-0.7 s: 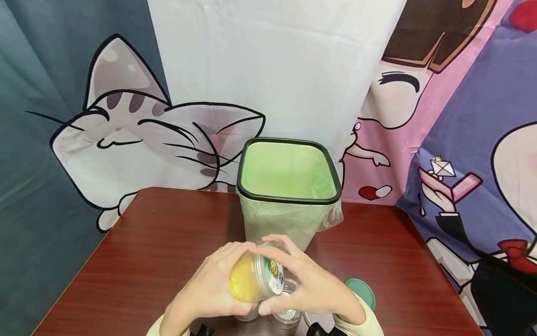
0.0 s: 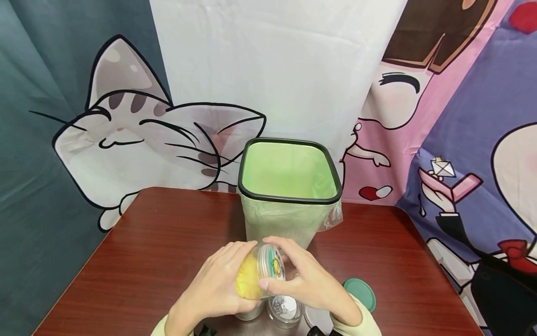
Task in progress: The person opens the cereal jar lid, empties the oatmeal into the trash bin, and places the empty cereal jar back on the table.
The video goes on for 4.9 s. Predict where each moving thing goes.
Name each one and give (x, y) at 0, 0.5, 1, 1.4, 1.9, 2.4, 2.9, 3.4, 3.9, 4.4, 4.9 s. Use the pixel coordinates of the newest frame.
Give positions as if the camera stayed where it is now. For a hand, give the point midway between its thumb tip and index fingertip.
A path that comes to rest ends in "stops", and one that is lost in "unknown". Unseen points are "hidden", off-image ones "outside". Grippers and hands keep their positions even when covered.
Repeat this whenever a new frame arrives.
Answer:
clear plastic cereal jar: (248, 274) (248, 276) (248, 275) (247, 276) (246, 276) (250, 276) (248, 279) (245, 282) (247, 278) (246, 280) (243, 286)
clear jar lid with printed label: (273, 268) (273, 270) (272, 267) (271, 269) (271, 269) (274, 269) (272, 273) (272, 277) (271, 270) (271, 273) (270, 280)
left hand: (257, 275) (259, 274) (255, 274) (256, 276) (256, 275) (255, 272) (258, 279) (258, 283) (254, 277) (257, 282) (258, 290)
right hand: (263, 264) (261, 271) (262, 262) (260, 266) (260, 268) (264, 259) (260, 270) (256, 277) (263, 264) (262, 271) (258, 281)

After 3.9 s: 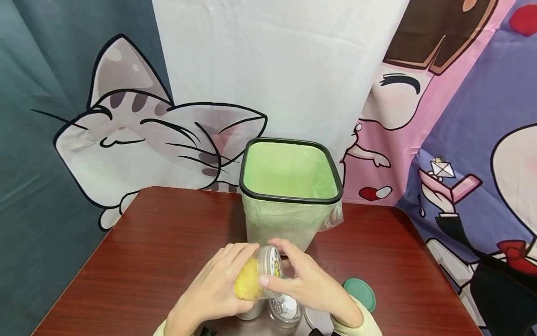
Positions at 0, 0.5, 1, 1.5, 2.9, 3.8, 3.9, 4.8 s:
clear plastic cereal jar: (248, 277) (247, 279) (244, 285) (239, 295) (232, 282) (212, 281) (208, 278) (202, 271)
clear jar lid with printed label: (272, 269) (272, 272) (271, 279) (267, 289) (310, 259) (326, 267) stops
left hand: (256, 276) (259, 282) (259, 289) (253, 301) (234, 286) (214, 283) (211, 281) (205, 272)
right hand: (265, 263) (263, 270) (260, 280) (256, 298) (298, 260) (317, 264) stops

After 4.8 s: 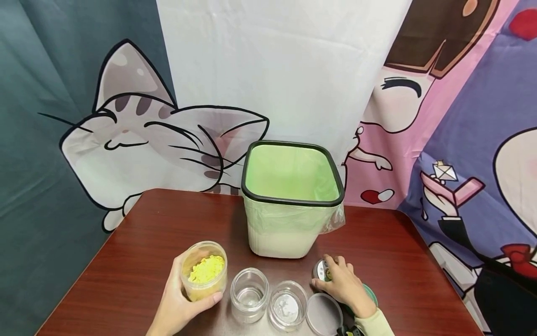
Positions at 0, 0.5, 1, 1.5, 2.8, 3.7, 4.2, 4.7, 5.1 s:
clear plastic cereal jar: (204, 273) (205, 271) (202, 270) (204, 269) (211, 257) (226, 242) (229, 230) (236, 216) (239, 209)
left hand: (207, 273) (209, 271) (204, 269) (206, 269) (214, 258) (229, 243) (232, 232) (239, 218) (241, 209)
right hand: (317, 270) (316, 273) (318, 265) (335, 233) (333, 194) stops

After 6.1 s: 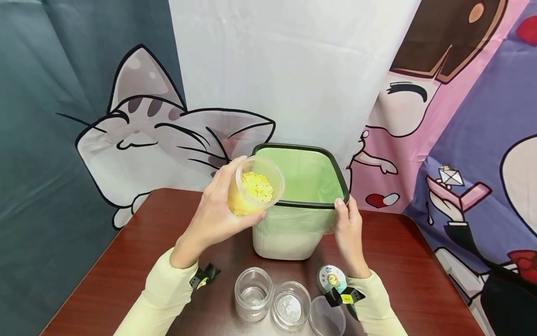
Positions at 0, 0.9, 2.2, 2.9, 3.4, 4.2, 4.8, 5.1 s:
clear plastic cereal jar: (254, 188) (265, 173) (269, 169) (271, 167) (274, 167) stops
left hand: (255, 187) (264, 172) (267, 168) (267, 162) (268, 162) (269, 165) (274, 164) (276, 163)

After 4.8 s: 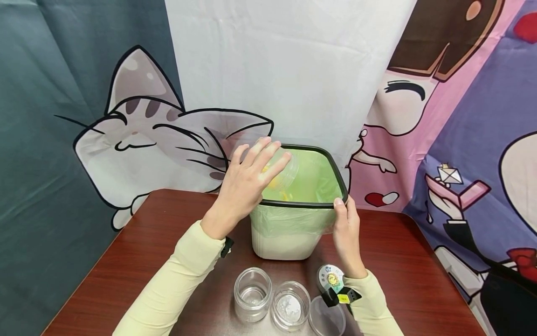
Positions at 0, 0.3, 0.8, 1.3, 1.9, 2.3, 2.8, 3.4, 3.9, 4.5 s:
clear plastic cereal jar: (274, 166) (274, 165) (275, 165) (281, 165) (273, 165) (275, 161) (274, 161) (276, 159) (277, 163) (259, 166)
left hand: (272, 164) (273, 163) (280, 162) (286, 164) (279, 162) (279, 157) (276, 158) (277, 157) (279, 160) (251, 164)

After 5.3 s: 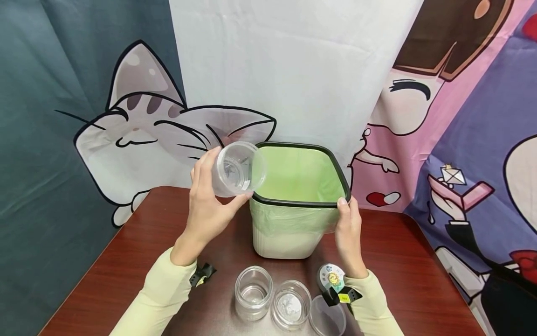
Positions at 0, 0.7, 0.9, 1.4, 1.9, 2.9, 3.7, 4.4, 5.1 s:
clear plastic cereal jar: (238, 170) (226, 178) (225, 182) (219, 195) (212, 204) (207, 245) (205, 256) (206, 269) (208, 282)
left hand: (235, 171) (227, 180) (225, 185) (220, 198) (211, 208) (205, 248) (205, 258) (207, 274) (210, 287)

